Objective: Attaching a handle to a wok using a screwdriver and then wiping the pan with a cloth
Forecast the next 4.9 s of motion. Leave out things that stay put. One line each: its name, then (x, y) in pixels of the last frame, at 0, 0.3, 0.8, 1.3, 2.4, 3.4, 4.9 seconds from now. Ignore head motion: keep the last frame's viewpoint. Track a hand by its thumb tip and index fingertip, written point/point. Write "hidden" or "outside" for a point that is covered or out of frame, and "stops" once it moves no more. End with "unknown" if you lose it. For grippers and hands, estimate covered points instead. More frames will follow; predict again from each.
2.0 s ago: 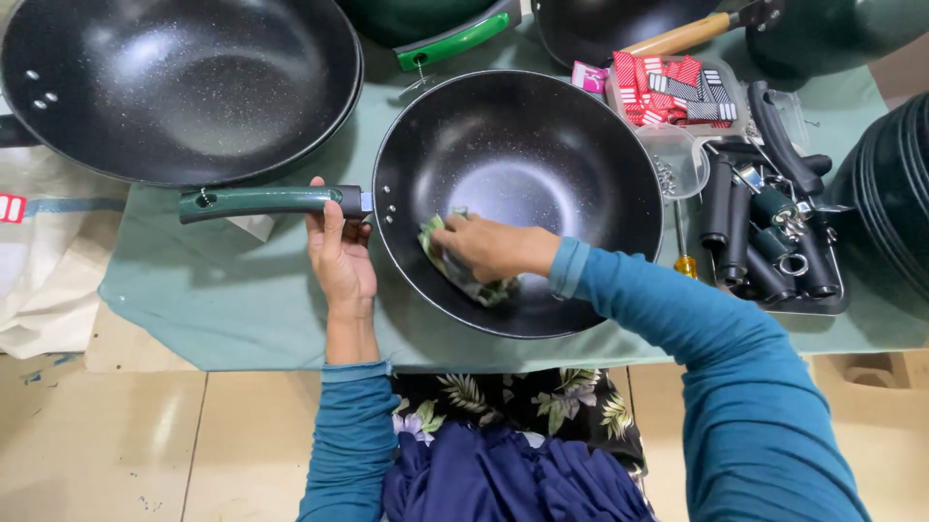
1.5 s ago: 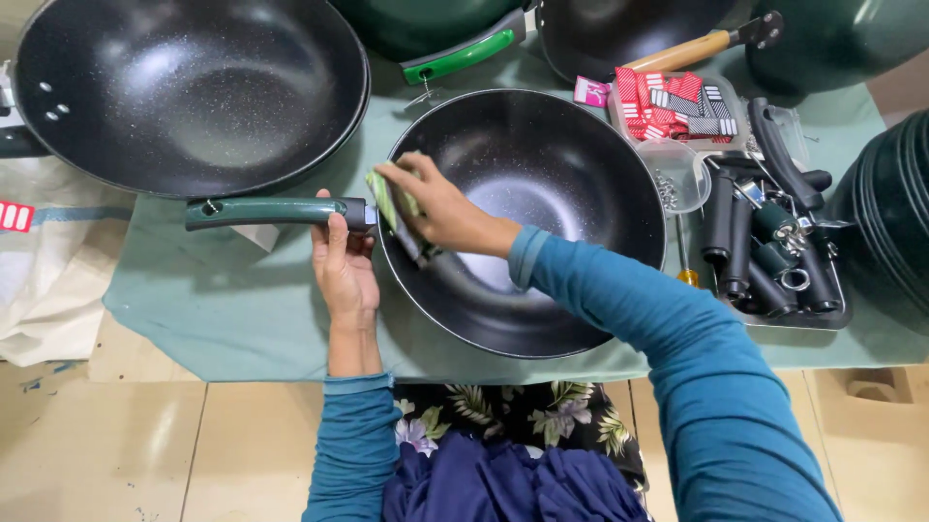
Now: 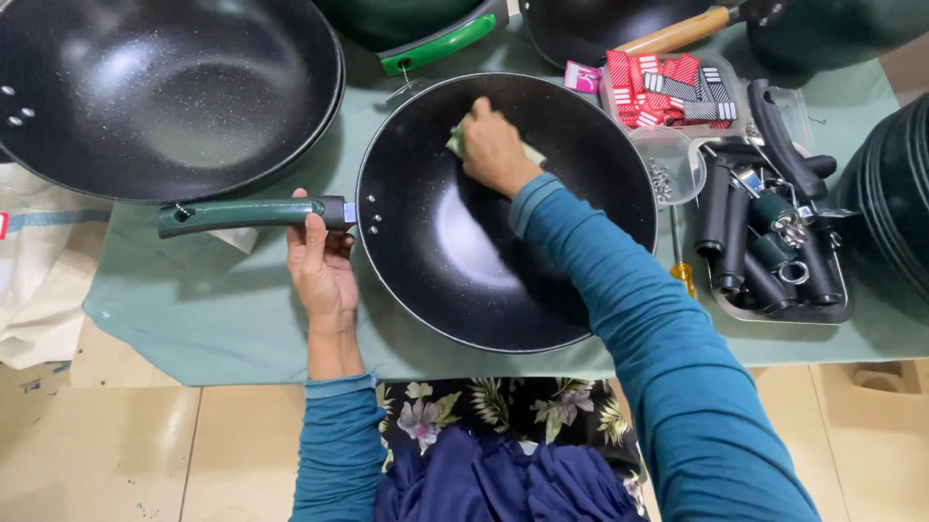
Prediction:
green wok with black interior and long handle: (504, 212) (505, 211) (506, 208) (501, 210) (507, 206) (506, 170) (522, 243)
green patterned cloth: (486, 145) (535, 156) (479, 299) (597, 156) (458, 86) (595, 49) (652, 337)
left hand: (313, 218)/(299, 195) (313, 217)/(298, 195) (314, 216)/(298, 193) (312, 213)/(297, 190) (316, 214)/(299, 190) (317, 213)/(288, 189) (332, 237)/(317, 213)
right hand: (472, 154)/(471, 134) (501, 180)/(484, 160) (463, 301)/(435, 273) (603, 161)/(598, 155) (444, 85)/(423, 59) (596, 44)/(604, 17) (648, 326)/(642, 325)

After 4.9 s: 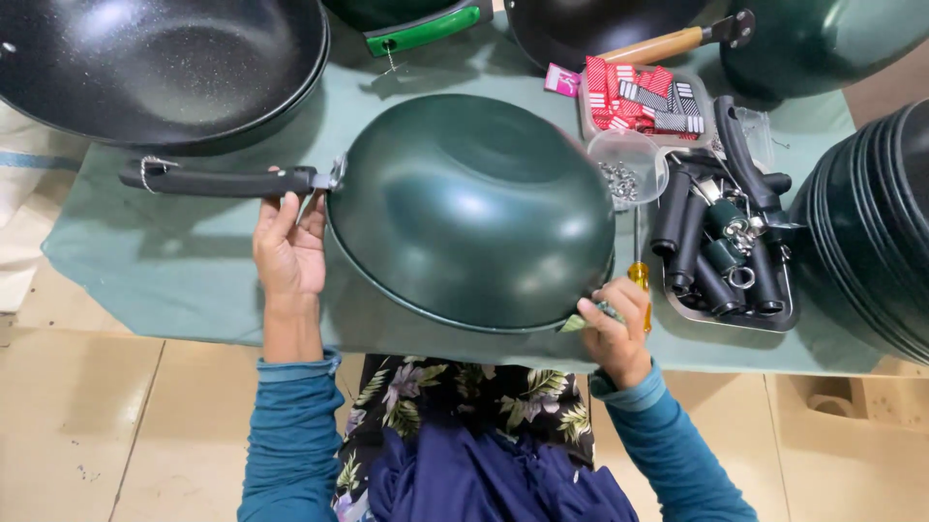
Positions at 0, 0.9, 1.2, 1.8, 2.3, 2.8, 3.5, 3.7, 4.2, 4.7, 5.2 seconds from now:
green wok with black interior and long handle: (469, 213) (463, 218) (463, 211) (458, 210) (454, 212) (450, 210) (453, 211) stops
green patterned cloth: (586, 316) (567, 322) (549, 322) (483, 251) (240, 173) (222, 202) (240, 200) (257, 204) (239, 202) (240, 197) (278, 203)
left hand: (290, 194)/(278, 171) (317, 236)/(302, 217) (339, 247)/(310, 223) (486, 274)/(478, 239) (257, 216)/(226, 167) (241, 229)/(244, 187) (266, 223)/(267, 180) (292, 238)/(291, 188) (269, 228)/(274, 183) (265, 232)/(270, 180) (299, 250)/(300, 189)
right hand: (585, 306)/(578, 304) (569, 319)/(545, 320) (570, 324)/(540, 306) (490, 223)/(503, 176) (462, 187)/(460, 164) stops

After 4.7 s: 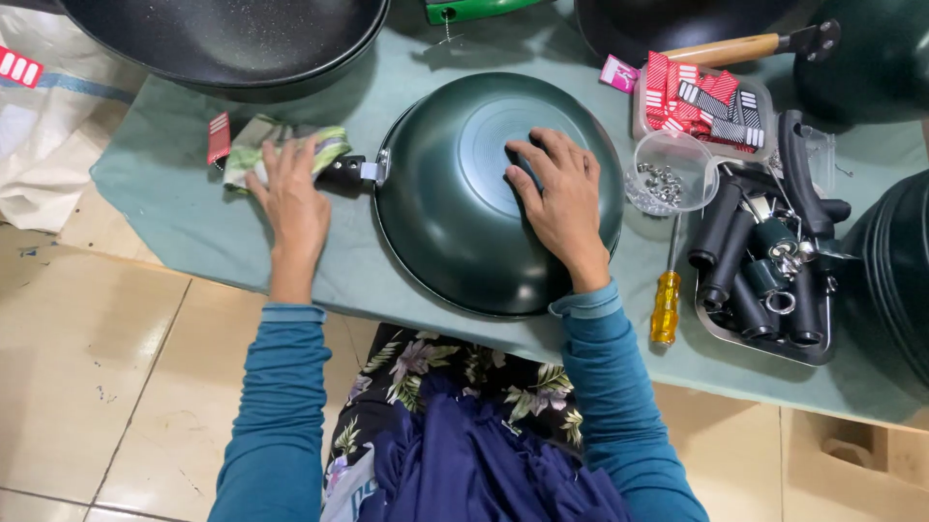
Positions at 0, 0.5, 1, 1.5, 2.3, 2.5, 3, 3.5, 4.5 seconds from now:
green patterned cloth: (283, 151) (319, 161) (311, 164) (281, 155) (287, 153) (331, 157) (314, 156) (415, 216) (455, 138)
left hand: (302, 190)/(314, 138) (333, 212)/(343, 151) (329, 213)/(340, 155) (304, 193)/(307, 146) (305, 174)/(321, 141) (346, 197)/(353, 142) (336, 197)/(330, 141) (434, 261)/(429, 217) (481, 195)/(494, 156)
right hand: (509, 168)/(509, 145) (509, 168)/(511, 146) (511, 167)/(511, 145) (509, 168)/(512, 145) (508, 166)/(510, 144) (509, 166)/(511, 144) (509, 166)/(511, 144) (510, 164)/(512, 143) (562, 146)/(552, 136)

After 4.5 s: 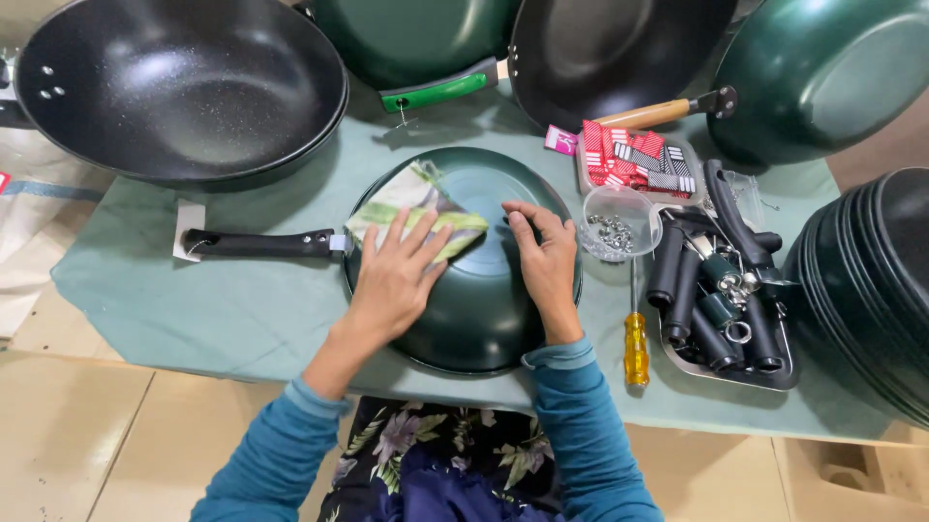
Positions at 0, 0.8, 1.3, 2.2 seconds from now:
green patterned cloth: (415, 215) (482, 230) (485, 140) (526, 178)
left hand: (445, 263)/(453, 227) (503, 286)/(518, 255) (485, 138)/(458, 135) (559, 219)/(558, 205)
right hand: (513, 213)/(503, 205) (568, 208)/(573, 189) (592, 219)/(606, 201) (675, 242)/(673, 219)

